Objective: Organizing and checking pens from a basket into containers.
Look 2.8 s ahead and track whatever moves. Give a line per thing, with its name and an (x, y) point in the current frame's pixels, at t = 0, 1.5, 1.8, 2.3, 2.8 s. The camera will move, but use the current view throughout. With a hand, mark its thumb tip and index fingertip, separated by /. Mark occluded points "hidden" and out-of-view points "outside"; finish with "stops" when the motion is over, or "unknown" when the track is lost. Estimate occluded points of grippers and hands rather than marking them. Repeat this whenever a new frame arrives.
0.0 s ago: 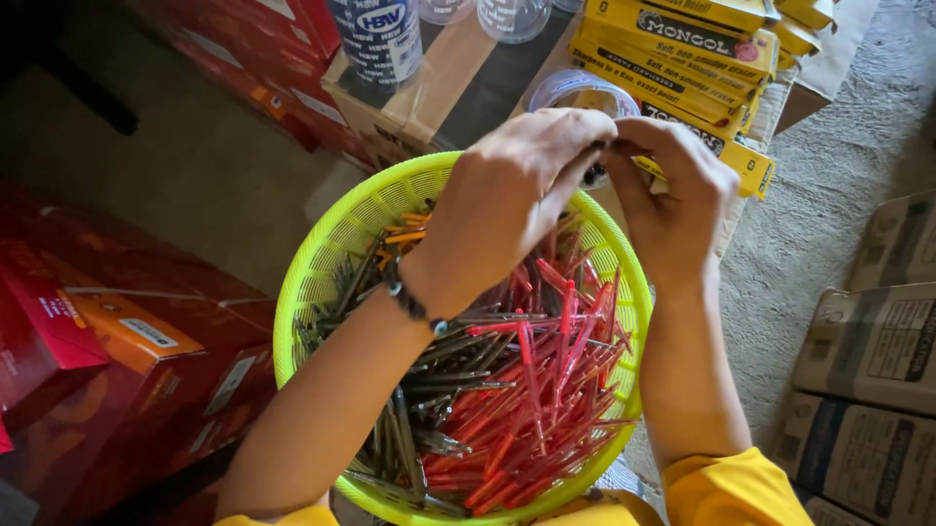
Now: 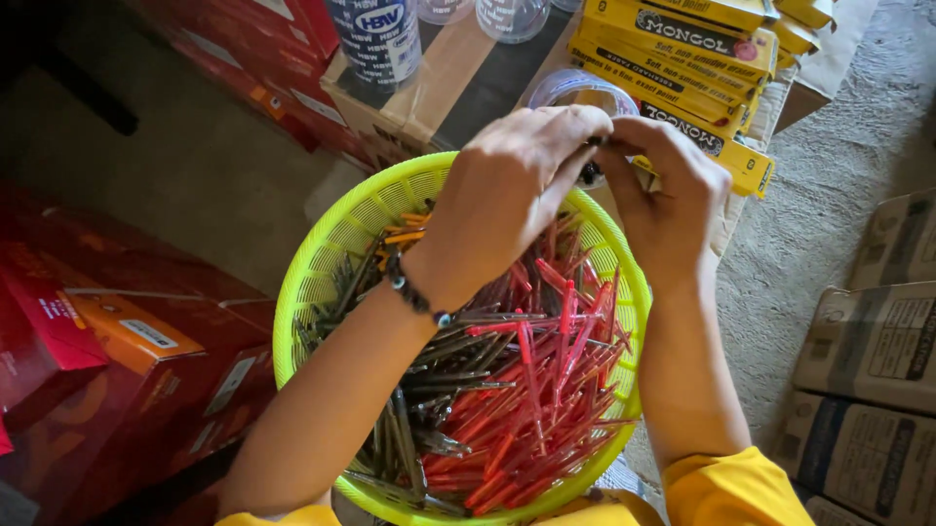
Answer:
bunch of black pens: (591, 165) (570, 153) (567, 156) (566, 159) (504, 197)
left hand: (589, 156)/(601, 121) (560, 144)/(561, 119) (551, 146)/(563, 121) (548, 148)/(562, 121) (424, 272)/(416, 235)
right hand: (608, 147)/(616, 127) (579, 147)/(574, 122) (580, 149)/(575, 123) (586, 148)/(581, 127) (485, 295)/(467, 269)

